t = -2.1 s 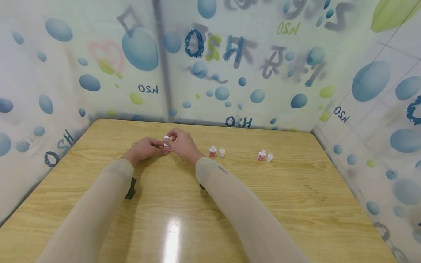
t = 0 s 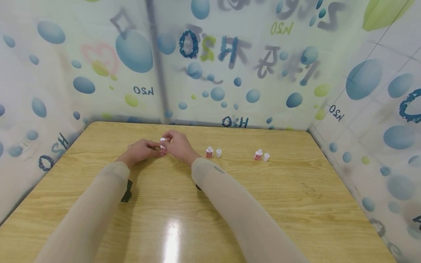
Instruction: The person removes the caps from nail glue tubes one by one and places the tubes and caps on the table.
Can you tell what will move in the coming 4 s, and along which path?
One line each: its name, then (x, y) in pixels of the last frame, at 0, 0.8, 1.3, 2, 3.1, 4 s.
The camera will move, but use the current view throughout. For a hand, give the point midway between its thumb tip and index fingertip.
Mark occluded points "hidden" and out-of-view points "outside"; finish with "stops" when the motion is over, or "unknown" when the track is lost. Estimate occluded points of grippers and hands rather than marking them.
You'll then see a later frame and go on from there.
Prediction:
white nail glue cap: (163, 140) (164, 137) (169, 133) (171, 129) (171, 146) (174, 148)
right hand: (157, 140) (160, 135) (165, 130) (171, 128) (168, 149) (171, 155)

